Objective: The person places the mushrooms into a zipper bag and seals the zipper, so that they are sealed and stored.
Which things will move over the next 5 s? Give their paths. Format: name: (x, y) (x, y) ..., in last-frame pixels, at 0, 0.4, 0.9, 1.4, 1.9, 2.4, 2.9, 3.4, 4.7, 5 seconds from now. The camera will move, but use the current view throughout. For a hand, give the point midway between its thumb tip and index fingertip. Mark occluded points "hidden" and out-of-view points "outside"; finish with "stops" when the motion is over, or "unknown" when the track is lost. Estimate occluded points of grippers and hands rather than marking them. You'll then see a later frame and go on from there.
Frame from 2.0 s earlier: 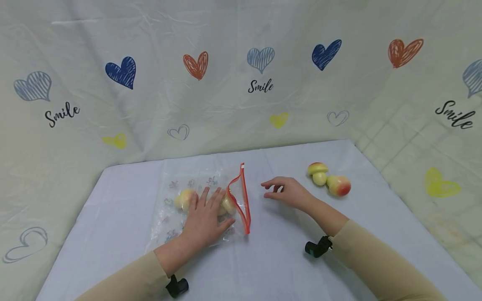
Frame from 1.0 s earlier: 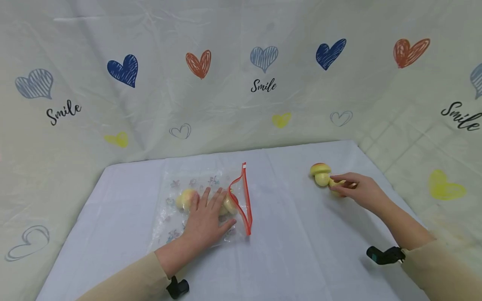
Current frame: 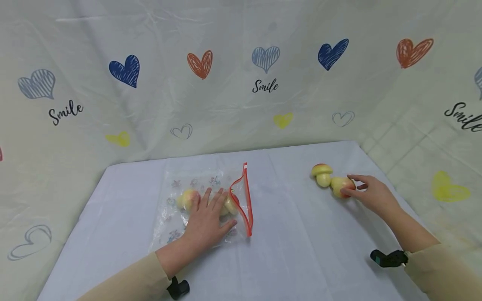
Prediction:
yellow and red toy mushroom: (343, 186) (342, 187) (345, 184) (345, 181) (317, 184) (282, 191) (258, 198) (249, 204) (235, 203) (231, 204)
right hand: (352, 184) (352, 184) (355, 182) (356, 180) (328, 185) (292, 190) (268, 198) (259, 202) (248, 202) (243, 202)

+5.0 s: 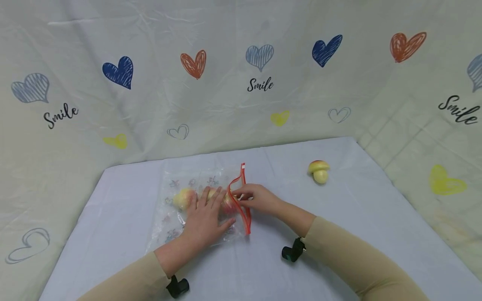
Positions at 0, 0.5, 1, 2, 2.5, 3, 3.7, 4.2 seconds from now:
right hand: (241, 200) (241, 200) (251, 195) (293, 180) (322, 170) (325, 164) stops

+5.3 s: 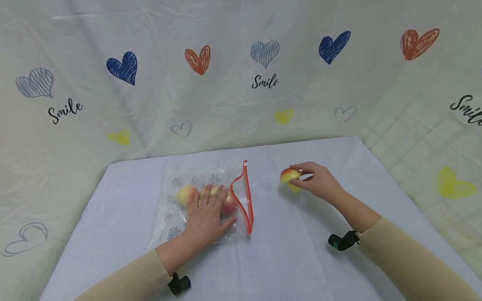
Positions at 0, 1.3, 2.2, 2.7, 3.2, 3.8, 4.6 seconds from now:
yellow and red toy mushroom: (291, 179) (250, 200) (251, 199) (250, 199) (250, 199) (250, 198) (238, 201)
right hand: (296, 176) (252, 200) (265, 195) (264, 202) (264, 202) (262, 200) (249, 201)

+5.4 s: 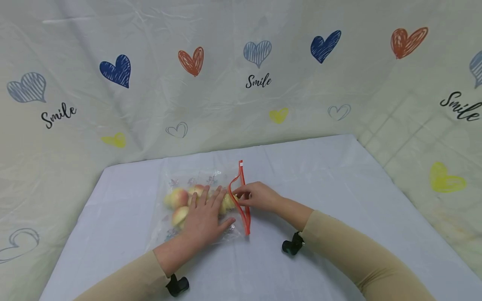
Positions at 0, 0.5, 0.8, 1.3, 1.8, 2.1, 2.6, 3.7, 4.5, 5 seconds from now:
right hand: (241, 200) (246, 198) (250, 196) (253, 195) (247, 200) (246, 203) (242, 201) (261, 196) (253, 193) (248, 189)

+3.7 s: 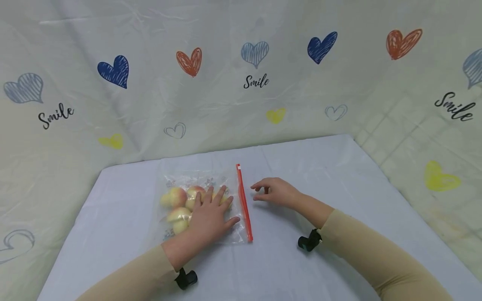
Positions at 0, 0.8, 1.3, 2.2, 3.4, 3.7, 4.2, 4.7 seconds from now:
right hand: (259, 196) (251, 193) (246, 189) (243, 187) (242, 185) stops

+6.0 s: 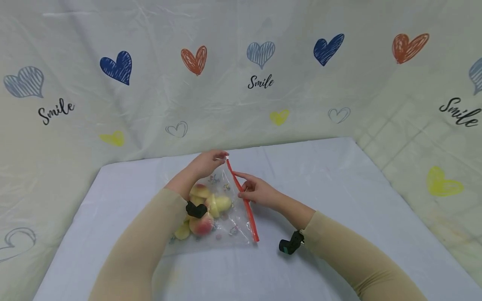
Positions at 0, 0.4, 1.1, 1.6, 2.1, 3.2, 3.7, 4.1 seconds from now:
right hand: (242, 184) (242, 179) (234, 160) (234, 161) (236, 163) (241, 170) (240, 171) (241, 174)

